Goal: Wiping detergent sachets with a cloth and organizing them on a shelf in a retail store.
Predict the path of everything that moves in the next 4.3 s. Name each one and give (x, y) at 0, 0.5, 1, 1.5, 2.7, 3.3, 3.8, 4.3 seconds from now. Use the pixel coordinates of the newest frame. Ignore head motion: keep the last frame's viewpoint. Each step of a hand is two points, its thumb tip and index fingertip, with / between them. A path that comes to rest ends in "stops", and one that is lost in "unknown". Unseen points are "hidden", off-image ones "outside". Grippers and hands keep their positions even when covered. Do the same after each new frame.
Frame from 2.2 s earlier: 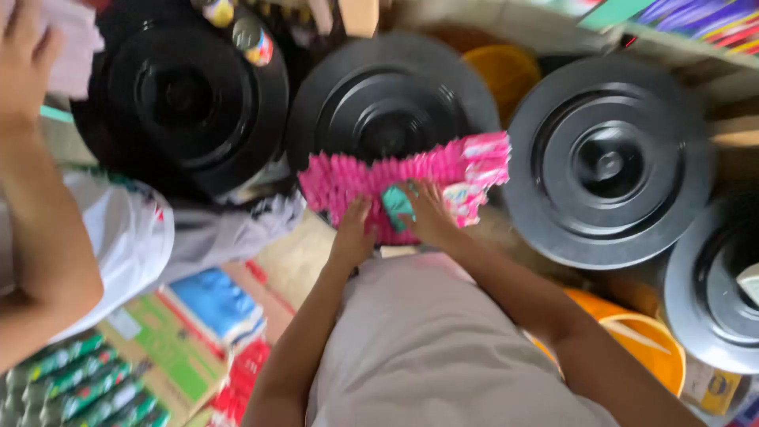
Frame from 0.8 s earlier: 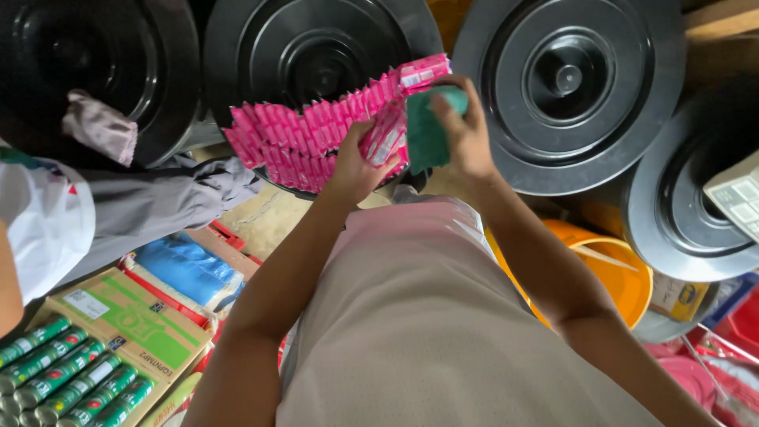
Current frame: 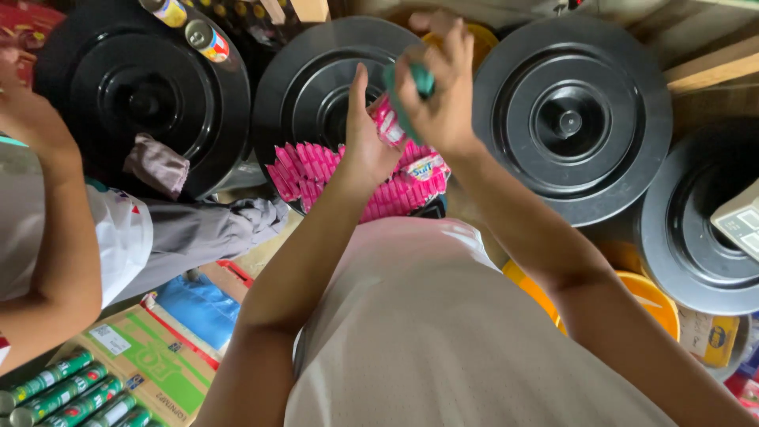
green cloth: (407, 93) (399, 118) (426, 84) (444, 103) (437, 84) (396, 120) (404, 99) (398, 188)
pink Surf detergent sachet: (387, 121) (389, 134) (397, 122) (402, 100) (403, 117) (389, 119) (377, 121) (357, 105)
left hand: (356, 71)/(411, 76) (368, 77)/(412, 79) (382, 88)/(413, 88) (387, 91)/(407, 72) (375, 83)/(417, 81) (368, 77)/(405, 71) (352, 78)/(394, 82) (361, 111)/(363, 89)
right hand: (401, 70)/(405, 58) (388, 95)/(392, 85) (422, 50)/(423, 49) (461, 56)/(452, 45) (439, 48)/(441, 43) (380, 100)/(390, 89) (400, 68)/(404, 59) (379, 171)/(389, 161)

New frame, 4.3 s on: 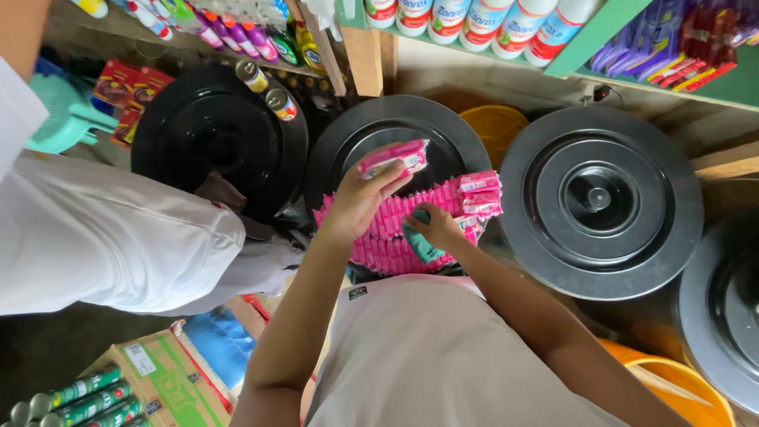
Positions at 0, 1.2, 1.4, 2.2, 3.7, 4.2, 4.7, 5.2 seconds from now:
green cloth: (421, 237) hidden hidden hidden (420, 225) (525, 231) (513, 204) (465, 162)
pink Surf detergent sachet: (394, 159) outside outside outside hidden hidden hidden hidden
pink Surf detergent sachet: (467, 225) (467, 225) (467, 225) (467, 225) (467, 225) (537, 172) (533, 174) (615, 97)
left hand: (397, 164)/(400, 147) outside outside outside (400, 207)/(404, 177) (481, 225)/(484, 199) (471, 195)/(480, 194) (429, 136)/(477, 130)
right hand: (405, 221)/(414, 212) outside outside outside (421, 226)/(423, 210) (537, 234)/(541, 218) (512, 183)/(518, 178) (459, 155)/(466, 141)

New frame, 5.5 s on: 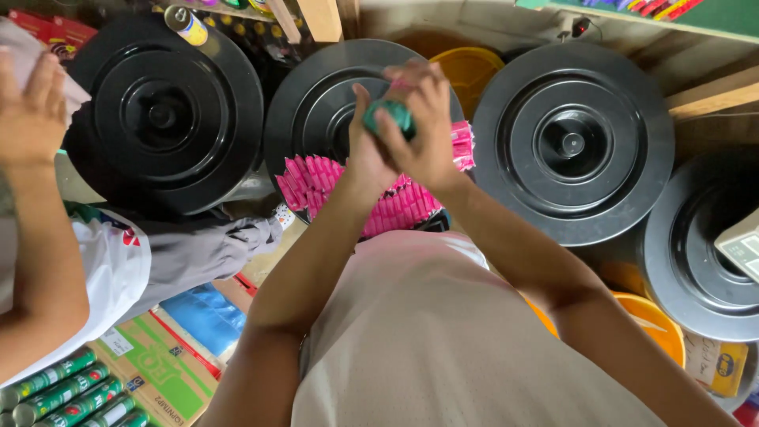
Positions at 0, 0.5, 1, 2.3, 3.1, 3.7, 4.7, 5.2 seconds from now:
green cloth: (388, 117) (400, 94) (411, 70) (402, 110) (389, 123) (412, 186) (400, 189) (400, 189)
pink Surf detergent sachet: (400, 89) (384, 123) (380, 108) (414, 77) (367, 145) (356, 141) outside outside
left hand: (354, 87)/(410, 78) (347, 74)/(408, 66) (355, 86)/(392, 76) (372, 80)/(417, 74) (336, 111)/(379, 110) (344, 139)/(352, 130) outside unknown
right hand: (389, 103)/(395, 86) (378, 103)/(387, 81) (398, 57)/(406, 38) (386, 106)/(404, 86) (368, 122)/(379, 103) (414, 157)/(426, 146) outside outside

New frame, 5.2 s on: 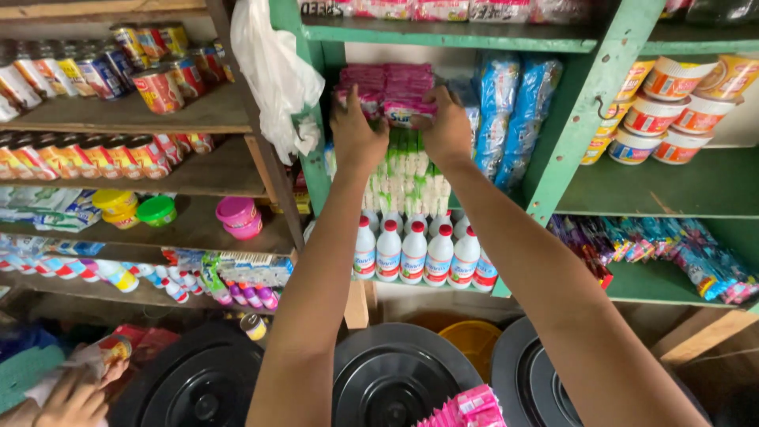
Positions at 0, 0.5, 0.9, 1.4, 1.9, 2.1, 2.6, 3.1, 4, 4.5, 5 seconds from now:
green cloth: outside outside outside outside outside outside outside outside (442, 424) (422, 368) (433, 340)
pink Surf detergent sachet: (484, 418) (484, 418) (484, 418) (484, 418) (484, 418) (484, 418) (490, 368) (492, 362) (405, 367) (415, 375) (427, 369)
left hand: (385, 121)/(349, 83) (382, 112)/(331, 75) (390, 116)/(333, 75) (378, 104)/(320, 59) (406, 252)/(410, 231) (431, 347)/(433, 330) outside/(446, 405) (435, 410)/(430, 385) (382, 366)/(402, 356) (395, 348)/(422, 342) (397, 336)/(428, 335)
right hand: (415, 120)/(428, 98) (407, 115)/(431, 97) (405, 115)/(432, 101) (434, 178)/(446, 153) (468, 394)/(480, 364) (475, 410)/(470, 374) (496, 390)/(501, 371) (504, 375)/(504, 372) (443, 413)/(447, 400) (411, 359)/(421, 334) (421, 331)/(429, 323)

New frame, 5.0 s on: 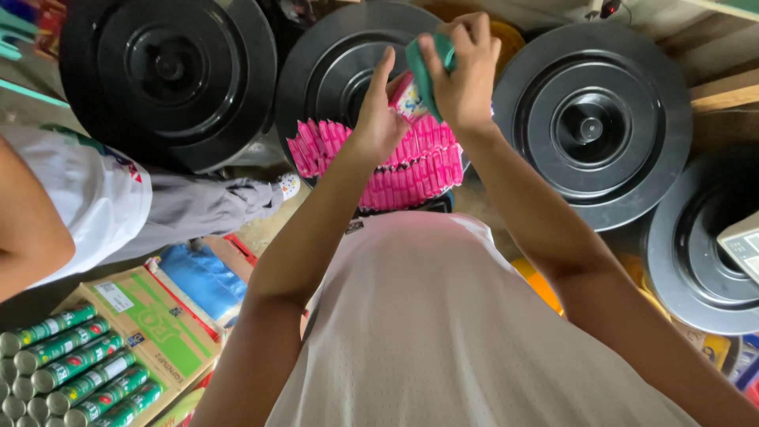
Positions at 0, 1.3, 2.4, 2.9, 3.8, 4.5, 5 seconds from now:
green cloth: (429, 69) (488, 71) (419, 81) (395, 109) (409, 171) stops
pink Surf detergent sachet: (407, 97) (445, 88) (409, 102) (402, 102) (391, 102) (421, 128) hidden
left hand: (381, 49)/(425, 59) (415, 83)/(439, 71) (398, 78)/(415, 66) (392, 79)/(420, 69) (387, 122)/(363, 71) (418, 136)/(400, 39) outside
right hand: (417, 49)/(432, 39) (515, 30)/(489, 35) (414, 56)/(434, 44) (392, 87)/(412, 74) (443, 98)/(440, 95) (423, 135)/(417, 112) unknown

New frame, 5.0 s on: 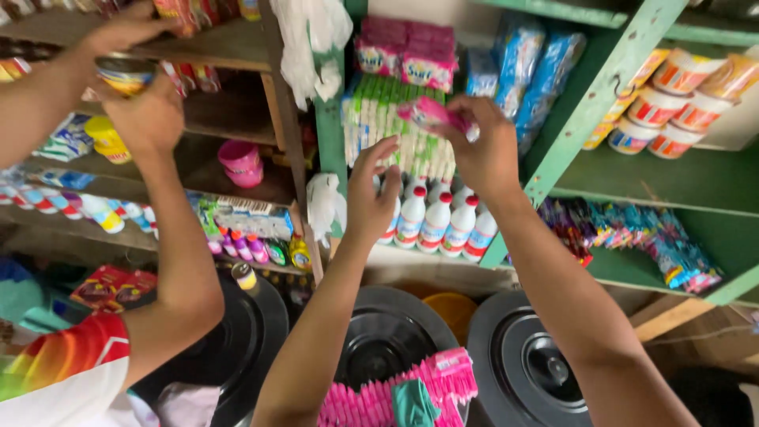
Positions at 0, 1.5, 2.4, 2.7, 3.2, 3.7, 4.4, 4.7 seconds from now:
green cloth: (414, 403) (414, 403) (414, 403) (414, 403) (414, 403) (422, 387) (426, 316) (414, 339)
pink Surf detergent sachet: (436, 117) (414, 68) hidden hidden hidden hidden hidden hidden
pink Surf detergent sachet: (452, 362) (452, 362) (452, 362) (459, 330) (444, 329) (393, 353) (427, 340) (422, 347)
left hand: (400, 171)/(392, 140) (399, 155)/(401, 102) (420, 374)/(425, 339) outside/(424, 394) (399, 365)/(387, 353) (373, 342)/(390, 340) (404, 318)/(428, 318) (391, 313)/(428, 314)
right hand: (437, 129)/(452, 108) (430, 51)/(428, 40) (469, 351)/(469, 329) (465, 355)/(460, 324) (439, 338)/(439, 334) (424, 369)/(436, 345) (421, 300)/(433, 295) (404, 333)/(413, 319)

